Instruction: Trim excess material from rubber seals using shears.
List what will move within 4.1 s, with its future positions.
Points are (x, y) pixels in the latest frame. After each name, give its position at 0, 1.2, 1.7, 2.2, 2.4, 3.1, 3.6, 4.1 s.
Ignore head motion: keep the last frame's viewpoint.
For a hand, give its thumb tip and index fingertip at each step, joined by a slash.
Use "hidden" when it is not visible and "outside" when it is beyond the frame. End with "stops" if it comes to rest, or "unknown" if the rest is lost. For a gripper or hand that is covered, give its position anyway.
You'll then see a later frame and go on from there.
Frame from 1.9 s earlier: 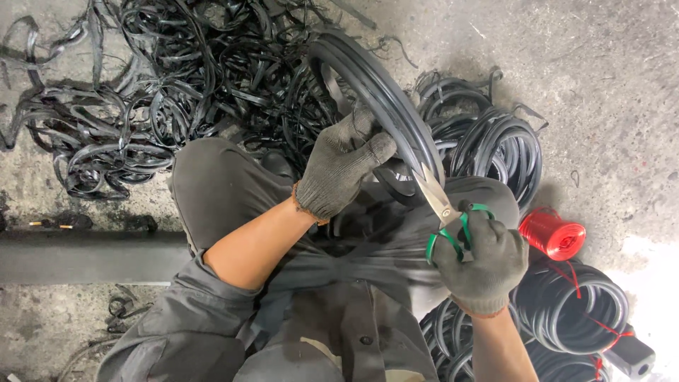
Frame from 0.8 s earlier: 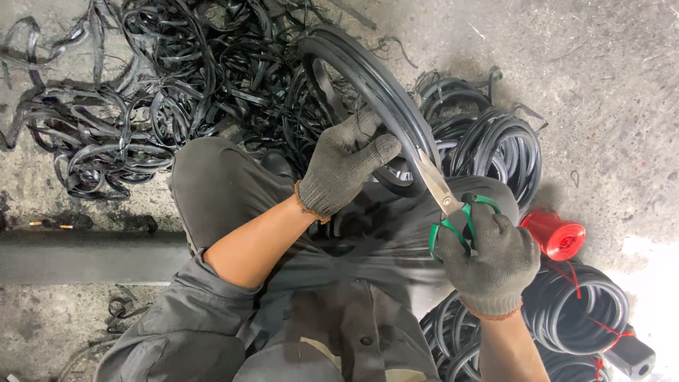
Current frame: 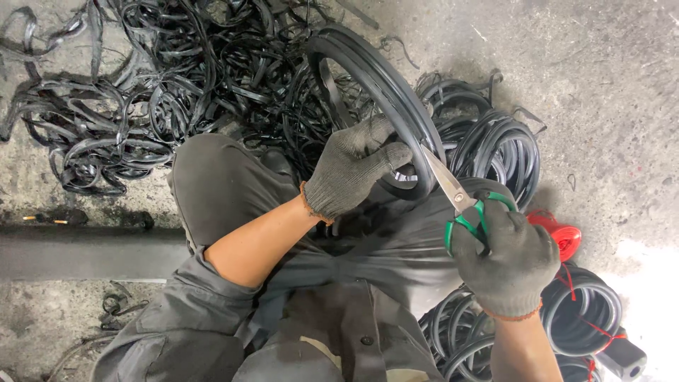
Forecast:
black rubber seal ring: (386, 98) (391, 104) (392, 103) (395, 110) (403, 117) (397, 97) stops
green-handled shears: (462, 201) (463, 205) (457, 196) (512, 183) (498, 180) (468, 199) (458, 198) (463, 196)
left hand: (404, 151)/(413, 129) (414, 167)/(426, 147) (418, 169)/(420, 153) (419, 177)/(428, 155) (416, 176)/(427, 133) (415, 153)/(428, 123) (410, 157)/(415, 129) (413, 159)/(413, 131)
right hand: (452, 223)/(480, 213) (459, 228)/(485, 200) (445, 223)/(483, 195) (500, 201)/(497, 183) (497, 192)/(490, 176) (463, 223)/(481, 200) (442, 227)/(485, 196) (452, 222)/(488, 201)

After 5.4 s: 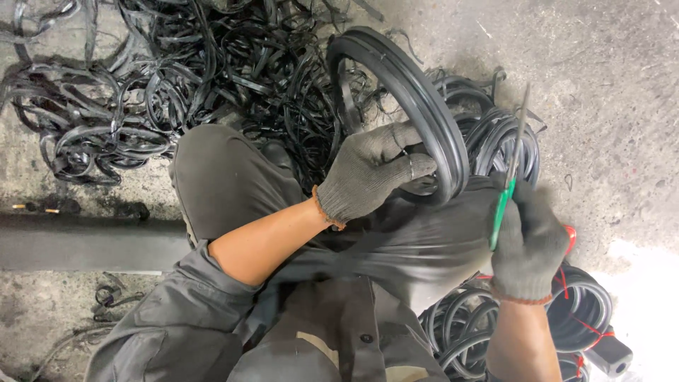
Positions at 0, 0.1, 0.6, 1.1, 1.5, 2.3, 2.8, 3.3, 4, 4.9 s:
black rubber seal ring: (411, 101) (413, 102) (406, 94) (405, 100) (426, 126) (408, 87) (405, 94) stops
green-handled shears: (509, 185) (507, 188) (476, 197) (488, 195) (488, 201) (477, 210) (473, 208) (487, 206) (478, 206) (478, 196)
left hand: (427, 164)/(436, 137) (427, 167)/(437, 143) (430, 170)/(432, 148) (426, 169)/(433, 144) (424, 152)/(436, 137) (417, 148)/(429, 124) (416, 146)/(427, 129) (418, 146)/(428, 126) (417, 147)/(423, 128) (425, 160)/(434, 147)
right hand: (500, 202)/(503, 186) (504, 206)/(505, 192) (462, 220)/(495, 193) (459, 217)/(488, 206) (488, 219)/(497, 204) (469, 231)/(497, 204) (459, 228)/(497, 204) (480, 226)/(501, 211) (466, 229)/(506, 203) (466, 217)/(510, 198)

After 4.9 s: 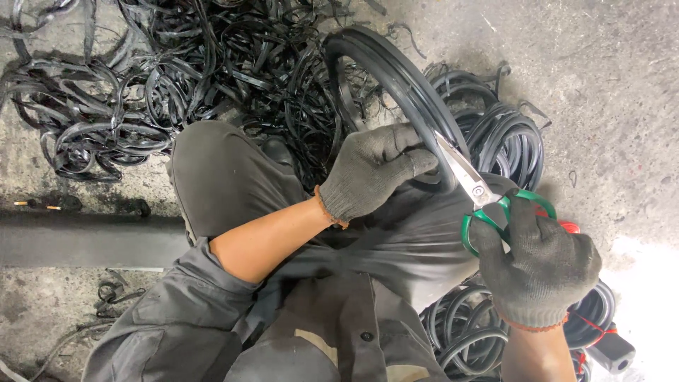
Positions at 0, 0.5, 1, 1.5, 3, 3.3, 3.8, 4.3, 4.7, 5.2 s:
black rubber seal ring: (408, 93) (430, 123) (415, 85) (413, 88) (413, 87) (411, 87) (412, 87) (415, 89) (423, 108) (410, 99)
green-handled shears: (482, 194) (521, 189) (485, 204) (482, 205) (481, 203) (480, 202) (482, 199) (484, 196) (544, 177) (493, 209)
left hand: (429, 157)/(437, 144) (435, 158)/(445, 130) (422, 143)/(433, 112) (420, 143)/(429, 114) (423, 144)/(429, 125) (426, 148)/(429, 126) (428, 149)/(427, 128) (429, 155)/(428, 132) (436, 167)/(445, 145) (420, 137)/(434, 121)
right hand: (469, 215)/(515, 197) (519, 208)/(532, 187) (474, 228)/(506, 202) (467, 226)/(504, 208) (468, 226)/(509, 204) (467, 227)/(507, 207) (473, 227)/(510, 201) (474, 223)/(517, 201) (545, 193)/(548, 177) (471, 227)/(514, 210)

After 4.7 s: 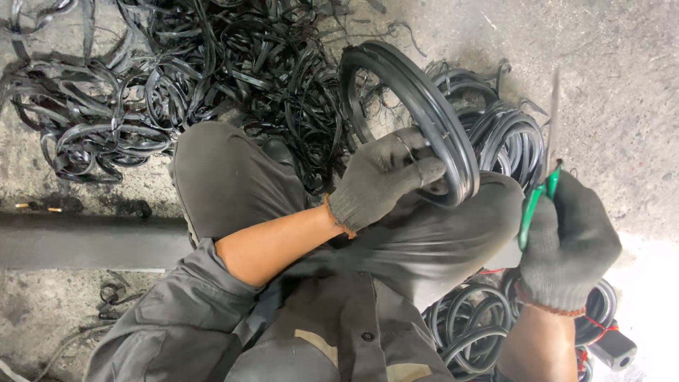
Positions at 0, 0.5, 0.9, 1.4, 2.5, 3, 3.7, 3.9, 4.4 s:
black rubber seal ring: (422, 109) (409, 101) (410, 93) stops
green-handled shears: (544, 178) (493, 210) (485, 211) (485, 207) (503, 197) (482, 199) (480, 196) (481, 194) (489, 201)
left hand: (435, 169)/(444, 147) (419, 139)/(433, 123) (414, 136)/(424, 119) (416, 136)/(422, 123) (425, 145)/(435, 133) (422, 146)/(431, 135) (418, 141)/(427, 132) (420, 141)/(427, 130) (420, 143)/(428, 126)
right hand: (545, 194)/(548, 178) (471, 228)/(514, 211) (475, 232)/(510, 214) (475, 229)/(511, 207) (482, 220)/(502, 209) (475, 226)/(508, 202) (467, 219)/(506, 197) (470, 220)/(507, 199) (484, 225)/(508, 205)

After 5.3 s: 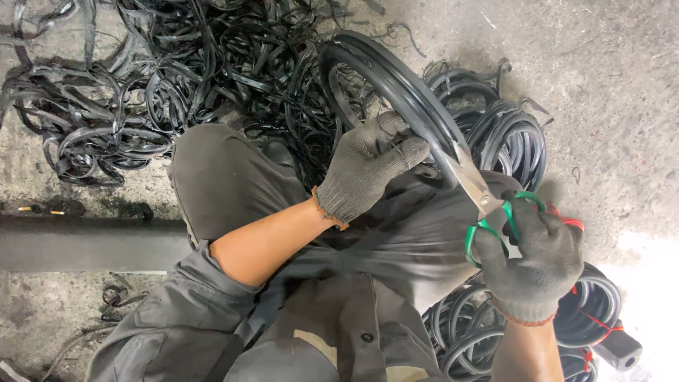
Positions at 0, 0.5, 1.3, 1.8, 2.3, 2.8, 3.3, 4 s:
black rubber seal ring: (406, 94) (409, 92) (407, 93) (405, 92) (404, 94) (417, 116) (405, 92) (406, 96)
green-handled shears: (487, 203) (483, 196) (484, 202) (484, 198) (482, 195) (540, 178) (481, 202) (475, 197)
left hand: (421, 149)/(429, 132) (422, 146)/(431, 133) (424, 152)/(430, 136) (424, 153)/(428, 140) (426, 153)/(428, 142) (433, 162)/(439, 142) (426, 156)/(434, 152) (424, 154)/(432, 138)
right hand: (476, 225)/(508, 207) (476, 216)/(513, 196) (475, 223)/(511, 205) (472, 218)/(510, 200) (469, 221)/(510, 195) (533, 203)/(548, 185) (467, 228)/(501, 194) (462, 224)/(502, 198)

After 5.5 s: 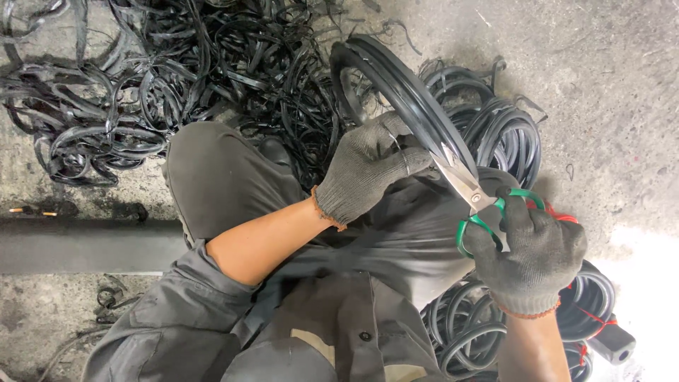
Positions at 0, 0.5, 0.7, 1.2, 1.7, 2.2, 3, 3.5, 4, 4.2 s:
black rubber seal ring: (412, 100) (406, 94) (405, 96) (400, 91) (397, 94) (399, 94) (401, 96) (404, 98) (413, 112) (403, 98)
green-handled shears: (480, 201) (478, 200) (487, 198) (485, 205) (482, 198) (484, 196) (489, 186) (487, 172) (532, 158) (513, 181)
left hand: (422, 161)/(427, 140) (424, 157)/(425, 137) (425, 157)/(423, 140) (424, 156)/(428, 131) (423, 160)/(423, 136) (431, 164)/(425, 135) (435, 165)/(430, 141) (437, 170)/(439, 155) (414, 134)/(428, 132) (410, 133)/(423, 114)
right hand: (466, 221)/(511, 196) (466, 220)/(509, 196) (469, 222)/(509, 201) (472, 223)/(509, 205) (469, 220)/(508, 201) (468, 219)/(511, 199) (482, 218)/(520, 187) (477, 200)/(507, 172) (526, 174)/(533, 159) (500, 197)/(515, 198)

